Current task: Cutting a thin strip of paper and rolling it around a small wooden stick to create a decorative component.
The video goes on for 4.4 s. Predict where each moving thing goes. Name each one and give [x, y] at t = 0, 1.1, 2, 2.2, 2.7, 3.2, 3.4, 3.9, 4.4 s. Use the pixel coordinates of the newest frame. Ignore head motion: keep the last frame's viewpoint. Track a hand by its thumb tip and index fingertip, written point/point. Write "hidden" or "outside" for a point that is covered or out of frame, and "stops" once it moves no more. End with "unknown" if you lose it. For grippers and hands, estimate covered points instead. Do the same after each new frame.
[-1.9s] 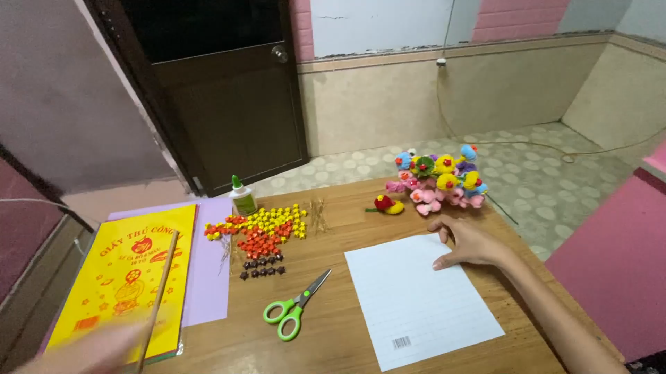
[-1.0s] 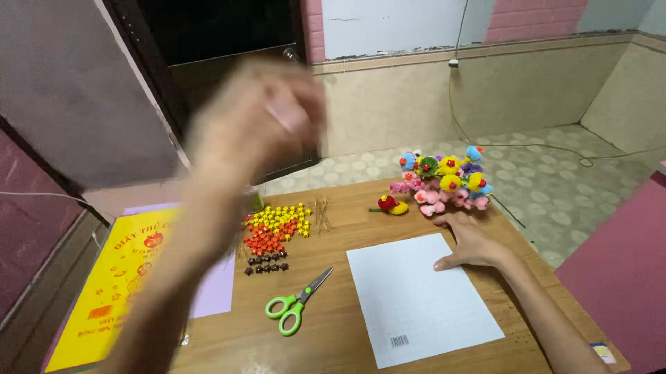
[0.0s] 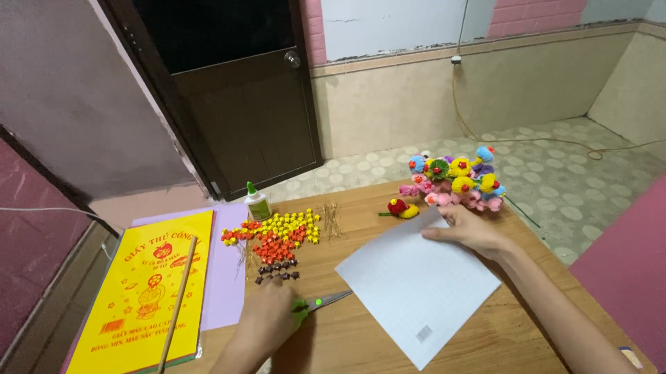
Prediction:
green-handled scissors: [315, 302] [320, 278] [325, 279] stops
white grid paper sheet: [419, 285] [428, 272] [424, 276] stops
left hand: [293, 311]/[288, 308] [320, 300]/[295, 311] [318, 304]/[294, 309] [317, 306]/[296, 309] stops
right hand: [422, 235]/[416, 230] [439, 227]/[436, 227] [434, 232]/[428, 228] stops

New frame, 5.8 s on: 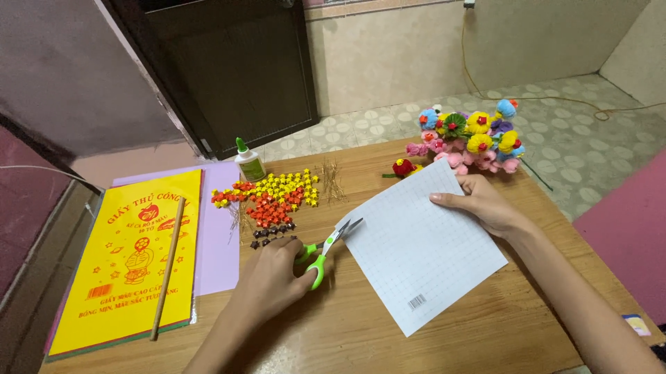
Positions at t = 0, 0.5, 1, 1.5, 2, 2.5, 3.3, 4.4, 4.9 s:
white grid paper sheet: [423, 247] [416, 255] [416, 255] [417, 255] [417, 254] [416, 254] [412, 259] stops
right hand: [432, 200]/[429, 199] [424, 205]/[422, 205] [423, 206]/[421, 206] [424, 206]/[424, 206] [425, 205]/[424, 205] [424, 204]/[423, 207] [422, 205]/[420, 211] stops

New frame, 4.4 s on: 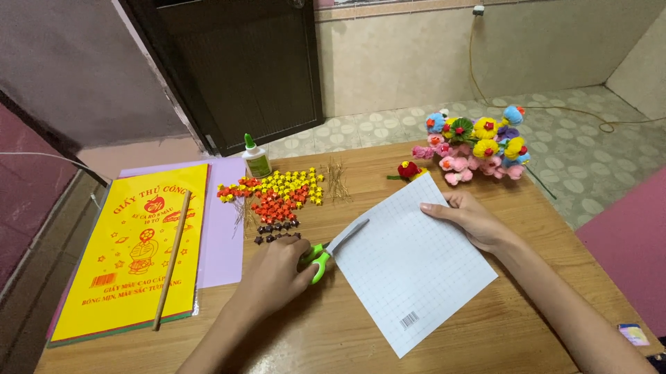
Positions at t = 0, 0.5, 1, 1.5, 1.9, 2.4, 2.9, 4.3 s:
green-handled scissors: [328, 250] [327, 249] [332, 253] [331, 253] [331, 251] [331, 255] [330, 253] [331, 216]
white grid paper sheet: [412, 263] [412, 263] [410, 265] [408, 269] [407, 270] [408, 277] [409, 276] [394, 245]
left hand: [314, 267]/[299, 267] [312, 266]/[300, 267] [323, 270]/[297, 274] [320, 272]/[296, 277] [318, 274]/[298, 276] [318, 276]/[299, 277] [317, 273]/[300, 275] [311, 234]/[300, 237]
right hand: [422, 208]/[422, 217] [423, 209]/[420, 216] [421, 210]/[421, 219] [418, 212]/[416, 222] [416, 212]/[411, 217] [414, 216]/[405, 219] [415, 215]/[406, 217] [404, 197]/[403, 200]

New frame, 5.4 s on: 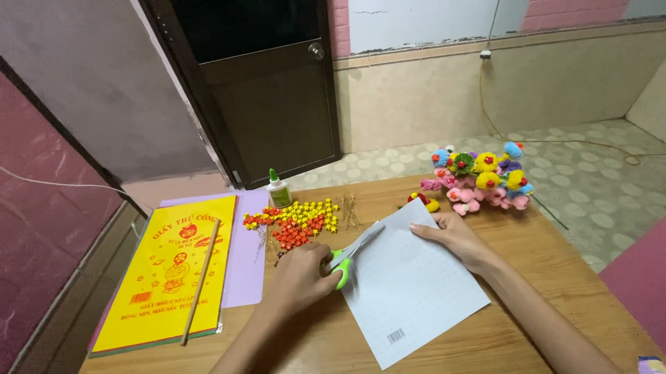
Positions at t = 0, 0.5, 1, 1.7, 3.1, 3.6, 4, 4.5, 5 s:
white grid paper sheet: [410, 284] [411, 284] [411, 283] [410, 282] [404, 294] stops
right hand: [410, 228]/[418, 238] [411, 224]/[419, 238] [412, 224]/[418, 237] [412, 224]/[419, 237] [402, 236]/[404, 242] stops

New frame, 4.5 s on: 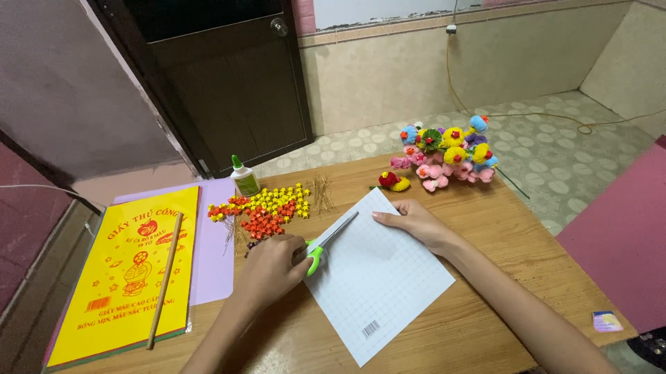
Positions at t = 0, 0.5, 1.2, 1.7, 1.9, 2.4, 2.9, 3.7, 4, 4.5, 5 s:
white grid paper sheet: [376, 275] [376, 276] [372, 283] [370, 287] [369, 289] [370, 289] [369, 289] [364, 295] stops
left hand: [306, 261]/[301, 259] [304, 260]/[299, 258] [320, 263]/[303, 264] [324, 264]/[305, 266] [322, 266]/[304, 268] [315, 265]/[305, 264] [312, 262]/[304, 264] [330, 264]/[308, 264] [333, 265]/[310, 265] [325, 265]/[311, 266] [321, 263]/[312, 263]
right hand: [372, 218]/[374, 224] [372, 218]/[374, 223] [369, 223]/[371, 229] [367, 227]/[370, 234] [367, 229]/[369, 236] [366, 227]/[369, 233] [365, 225]/[362, 227] [365, 229]/[361, 229] stops

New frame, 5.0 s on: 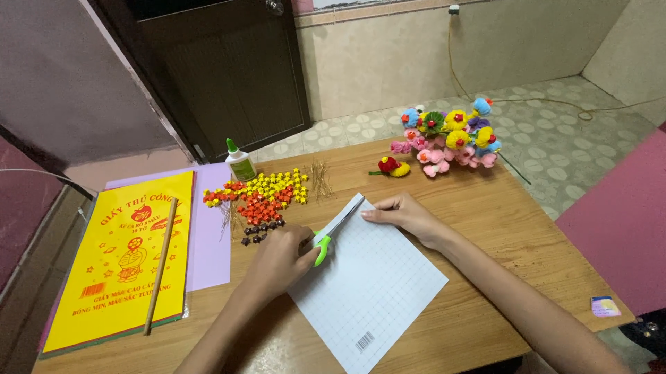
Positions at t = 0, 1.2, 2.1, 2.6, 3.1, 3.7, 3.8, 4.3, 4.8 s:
green-handled scissors: [330, 235] [335, 230] [341, 233] [348, 234] [344, 248] [144, 248] [133, 258] [126, 258] [137, 237]
white grid paper sheet: [365, 284] [424, 273] [492, 235] [510, 238] stops
thin white paper strip: hidden [332, 222] [339, 223] [345, 224] [349, 223] [389, 220] [388, 221] [383, 223] [373, 233]
yellow craft paper pack: [127, 259] [127, 259] [127, 259] [127, 259] [127, 259] [127, 259] [127, 259] [127, 259] [125, 245]
left hand: [319, 250]/[310, 249] [321, 250]/[314, 246] [323, 256]/[314, 258] [332, 256]/[324, 257] [323, 265]/[314, 266] [142, 271]/[142, 257] [123, 275]/[125, 262] [134, 269]/[108, 251] [151, 237]/[120, 220]
right hand: [368, 217]/[365, 217] [417, 204]/[411, 195] [508, 192]/[528, 176] [395, 221]/[376, 229] [365, 204]/[361, 207] [381, 206]/[387, 201] [383, 204]/[378, 201] [377, 204]/[371, 203] [364, 212]/[365, 210]

